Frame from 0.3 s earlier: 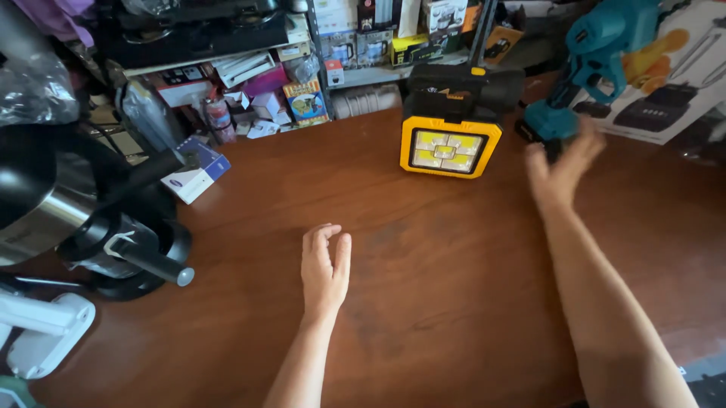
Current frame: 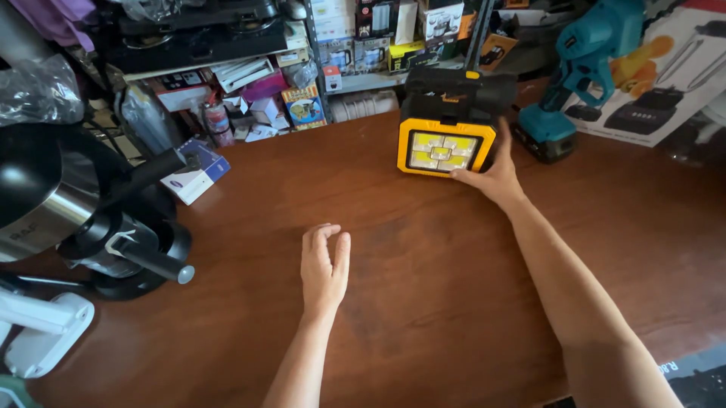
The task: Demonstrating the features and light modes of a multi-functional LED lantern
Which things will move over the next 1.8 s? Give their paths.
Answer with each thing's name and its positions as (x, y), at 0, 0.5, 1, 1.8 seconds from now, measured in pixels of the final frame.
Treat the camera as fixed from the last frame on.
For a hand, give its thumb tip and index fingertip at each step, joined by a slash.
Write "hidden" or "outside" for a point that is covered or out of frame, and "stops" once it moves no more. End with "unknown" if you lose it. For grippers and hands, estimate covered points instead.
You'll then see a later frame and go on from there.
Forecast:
yellow and black LED lantern: (450, 125) (469, 116) (484, 102) (473, 100)
left hand: (345, 237)/(337, 229) (344, 239)/(337, 232) (346, 237)/(338, 230) (332, 227)/(327, 221)
right hand: (452, 176)/(507, 121) (467, 168)/(496, 131) (479, 149)/(516, 120) (485, 182)/(494, 167)

